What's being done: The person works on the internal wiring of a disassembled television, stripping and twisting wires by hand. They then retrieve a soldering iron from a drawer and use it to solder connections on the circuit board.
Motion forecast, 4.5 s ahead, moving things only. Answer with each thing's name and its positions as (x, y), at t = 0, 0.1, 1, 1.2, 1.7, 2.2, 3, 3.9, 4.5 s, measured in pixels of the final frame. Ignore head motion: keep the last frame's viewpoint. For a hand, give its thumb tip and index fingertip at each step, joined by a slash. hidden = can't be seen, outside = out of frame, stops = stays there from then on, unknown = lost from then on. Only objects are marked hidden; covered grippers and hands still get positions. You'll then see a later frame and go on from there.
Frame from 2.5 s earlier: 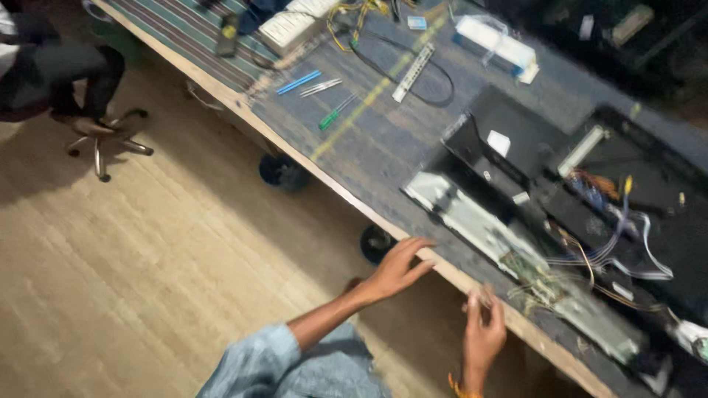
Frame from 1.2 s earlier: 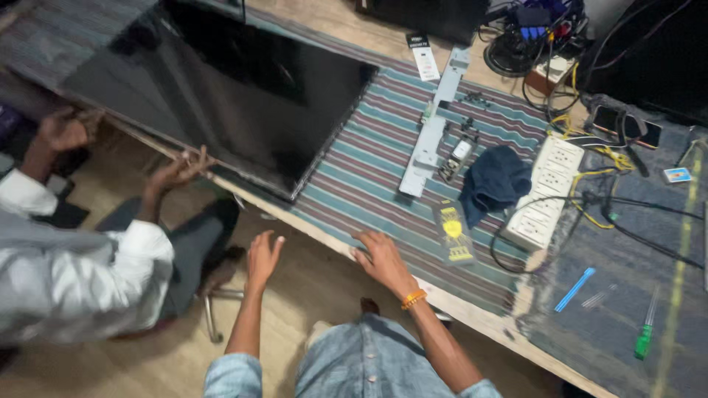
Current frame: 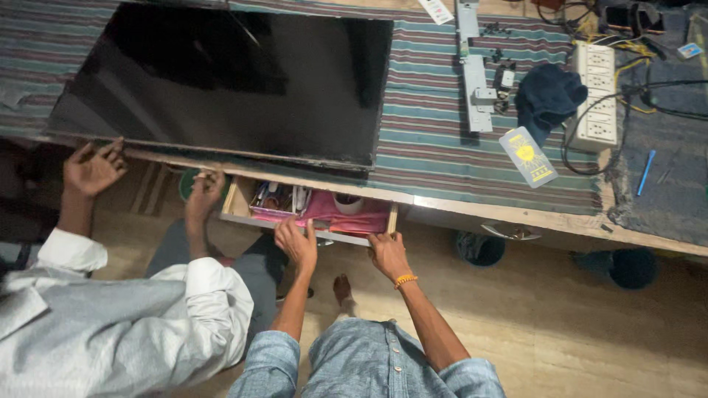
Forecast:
wooden drawer with pink lining: (313, 210) (308, 215) (305, 245) (307, 250) (308, 251) (305, 255) (305, 261) (305, 248) (305, 248)
left hand: (310, 207)/(284, 202) (310, 212)/(297, 208) (331, 198)/(324, 196) (335, 204)/(328, 201) (324, 204)/(320, 207) (347, 211)/(342, 211) (369, 199)/(363, 199) (317, 187)/(328, 191) (350, 270)/(351, 267)
right hand: (359, 245)/(361, 229) (359, 251)/(359, 237) (346, 313)/(358, 302) (344, 318)/(357, 307) (338, 312)/(363, 313) (340, 317)/(357, 320) (350, 321)/(360, 321) (340, 214)/(341, 209) (358, 201)/(365, 193)

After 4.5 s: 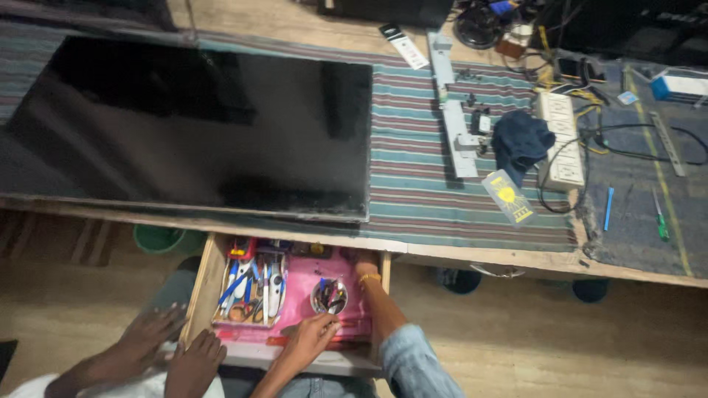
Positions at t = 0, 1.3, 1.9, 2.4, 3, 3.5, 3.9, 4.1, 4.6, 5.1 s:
blue solder spool: hidden (643, 335) outside outside outside outside outside outside outside outside
left hand: (343, 319)/(342, 315) (660, 345)/(661, 338) outside outside outside outside outside outside outside outside
right hand: (345, 243)/(350, 234) (650, 346)/(641, 342) outside outside outside outside outside outside outside outside

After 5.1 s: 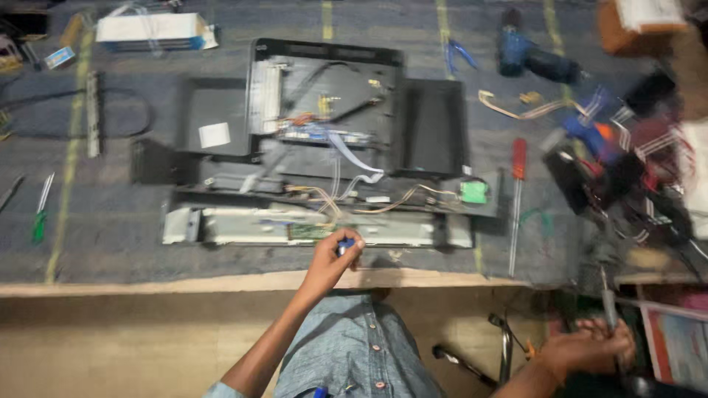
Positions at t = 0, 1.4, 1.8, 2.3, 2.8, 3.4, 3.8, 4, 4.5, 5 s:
blue solder spool: (346, 245) (260, 216) (291, 248) (341, 274) (376, 302) (417, 194) (414, 198) (410, 199) stops
grey soldering iron: (610, 312) (402, 232) (395, 278) (414, 293) (410, 294) (433, 177) (435, 187) (430, 190) (421, 191) (456, 259)
thin white wire: (331, 257) (331, 257) (331, 257) (331, 257) (331, 257) (332, 244) (338, 238) (341, 239) (377, 228) (396, 231)
left hand: (360, 245)/(359, 247) (292, 216)/(292, 220) (319, 257)/(318, 257) (357, 277)/(366, 272) (363, 260)/(399, 259) (354, 258)/(348, 239) (352, 256)/(357, 244) (355, 261)/(361, 250) (380, 239)/(384, 229) (396, 236)/(396, 229)
right hand: (631, 329)/(615, 322) (398, 233)/(400, 219) (379, 289)/(387, 272) (377, 297)/(406, 287) (380, 304)/(403, 289) (404, 188)/(425, 172) (408, 202)/(424, 184) (416, 203)/(422, 187) (404, 201)/(413, 190) (450, 259)/(457, 244)

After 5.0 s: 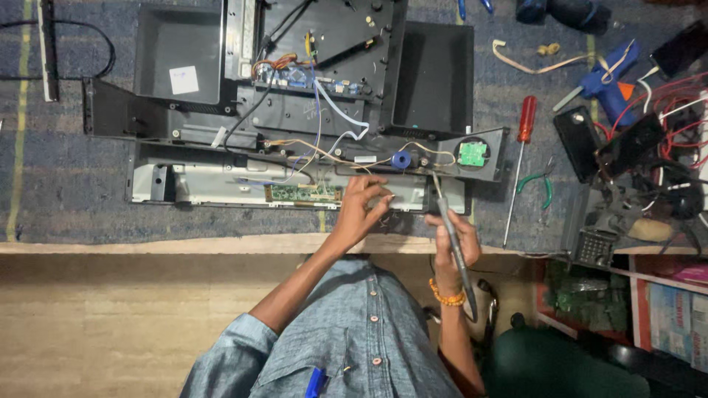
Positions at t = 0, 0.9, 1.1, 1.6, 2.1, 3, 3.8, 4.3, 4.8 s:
grey soldering iron: (449, 227) (429, 240) (426, 239) (423, 236) (424, 235) (422, 238) (542, 296) (510, 265) (484, 241)
left hand: (388, 201)/(388, 194) (389, 193)/(390, 185) (389, 192)/(391, 184) (388, 193)/(390, 185) (388, 192)/(390, 185) (389, 192)/(390, 186) (373, 193)/(375, 187) (366, 193)/(367, 187) (368, 191)/(369, 186)
right hand: (443, 227)/(452, 212) (418, 233)/(428, 226) (417, 233)/(427, 226) (414, 233)/(423, 226) (416, 234)/(426, 226) (413, 235)/(422, 229) (522, 256)/(528, 248) (510, 267)/(507, 262) (490, 245)/(491, 234)

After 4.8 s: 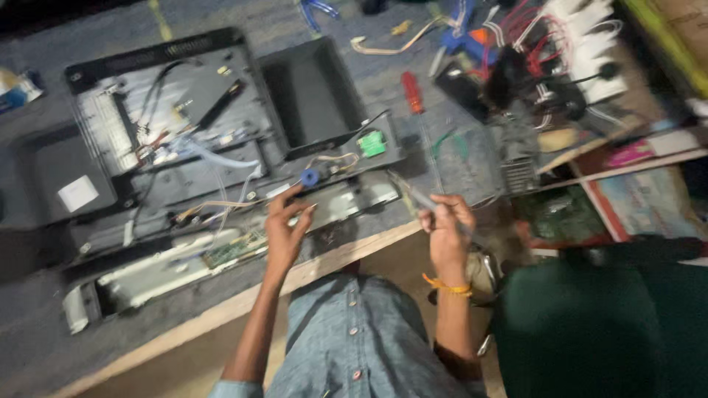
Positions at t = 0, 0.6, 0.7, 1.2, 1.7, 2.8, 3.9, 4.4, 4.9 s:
grey soldering iron: (434, 208) (377, 226) stops
thin white wire: (310, 207) (329, 197) stops
left hand: (312, 211)/(312, 206) (330, 202)/(327, 196) stops
right hand: (439, 209)/(437, 199) (367, 226)/(372, 213) (371, 225)/(376, 213) (372, 226)/(375, 214) stops

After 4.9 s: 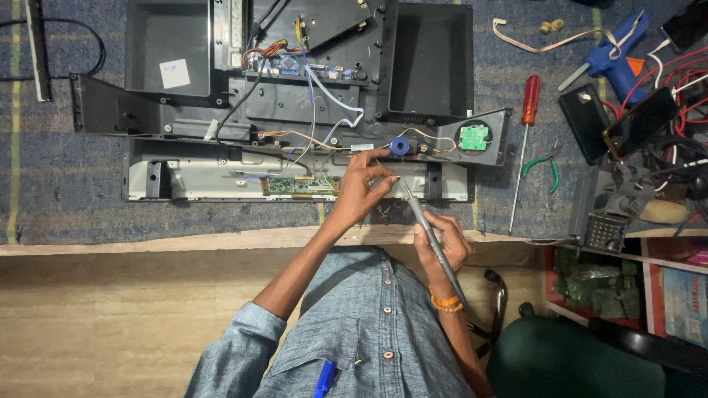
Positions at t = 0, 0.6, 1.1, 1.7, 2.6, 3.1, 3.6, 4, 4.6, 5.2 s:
grey soldering iron: (427, 228) (426, 231) (423, 231) (423, 228) (421, 229) (421, 227) (422, 229) (421, 229) (441, 225) (445, 222)
thin white wire: (393, 178) (392, 177) (392, 177) (392, 177) (391, 177) (391, 177) (391, 176) (391, 176) (373, 181) (373, 181)
left hand: (392, 181)/(393, 176) (393, 182)/(393, 176) (392, 182)/(393, 177) (393, 182)/(394, 176) (391, 182)/(392, 177) (392, 182)/(392, 177) (392, 182)/(393, 178) (392, 182)/(392, 177) (385, 190)/(385, 170) (335, 191)/(332, 194)
right hand: (418, 225)/(426, 213) (417, 226)/(425, 217) (415, 229)/(419, 218) (415, 232)/(415, 218) (413, 232)/(414, 218) (414, 232)/(416, 217) (415, 233)/(417, 218) (413, 230)/(416, 217) (431, 227)/(439, 215) (437, 226)/(446, 215)

